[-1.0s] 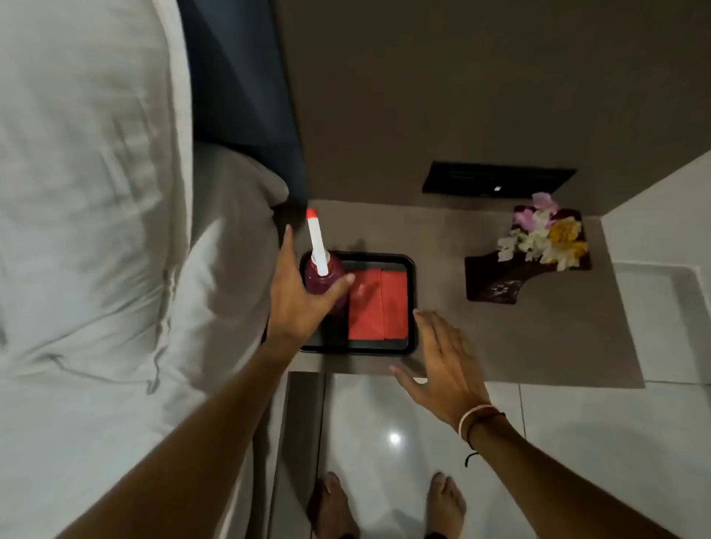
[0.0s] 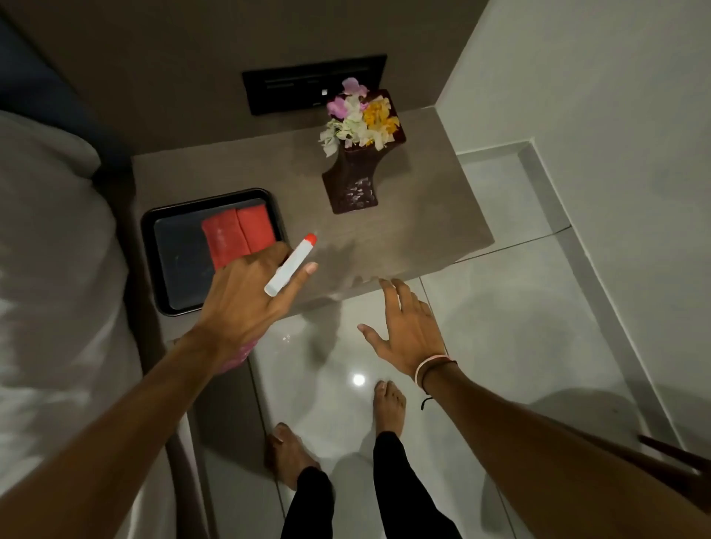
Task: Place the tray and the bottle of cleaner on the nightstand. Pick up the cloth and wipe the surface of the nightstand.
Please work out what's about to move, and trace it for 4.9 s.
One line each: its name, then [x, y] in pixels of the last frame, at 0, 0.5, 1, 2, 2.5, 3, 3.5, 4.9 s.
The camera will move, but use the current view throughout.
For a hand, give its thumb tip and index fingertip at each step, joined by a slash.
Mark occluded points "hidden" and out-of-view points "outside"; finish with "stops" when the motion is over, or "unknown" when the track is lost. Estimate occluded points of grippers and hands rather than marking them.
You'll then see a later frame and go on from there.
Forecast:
pink spray bottle: [250, 315] [156, 263] [144, 237] [181, 248] stops
red cloth: [239, 235] [239, 235] [239, 235] [265, 254] [396, 255] [400, 235] [397, 144] [356, 167]
left hand: [309, 263]/[295, 269] [133, 181]/[132, 204] [122, 177]/[117, 191] [227, 339]/[175, 297] [388, 132]/[367, 82] [393, 120]/[397, 88] [389, 103]/[391, 77] [385, 92]/[385, 70]
right hand: [359, 323]/[384, 281] [310, 317]/[330, 268] [256, 249]/[256, 224] [269, 259]/[278, 244] [404, 255]/[394, 244] [405, 233]/[396, 225] [373, 168]/[417, 141] [319, 202]/[340, 155]

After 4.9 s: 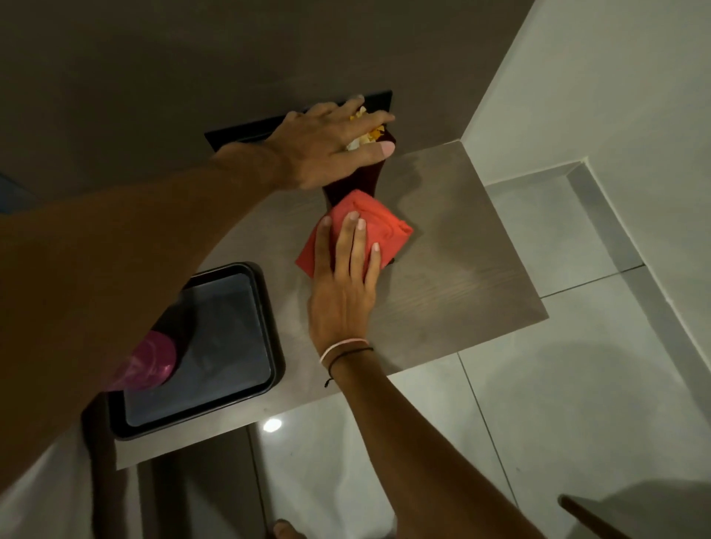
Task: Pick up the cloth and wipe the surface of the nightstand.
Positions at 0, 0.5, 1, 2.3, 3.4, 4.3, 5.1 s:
red cloth: [355, 235] [367, 280] [359, 232] [378, 297] [381, 309] [334, 313] [360, 365]
left hand: [384, 148]/[386, 114] [386, 150]/[387, 114] [383, 138]/[384, 111] [385, 144]/[387, 113] [388, 153]/[386, 125] [396, 160]/[392, 128] [414, 220]/[407, 149]
right hand: [311, 280]/[333, 223] [346, 301]/[383, 260] [314, 264]/[346, 214] [362, 324]/[354, 282] [350, 331]/[368, 293] [309, 355]/[312, 309] [375, 351]/[367, 328]

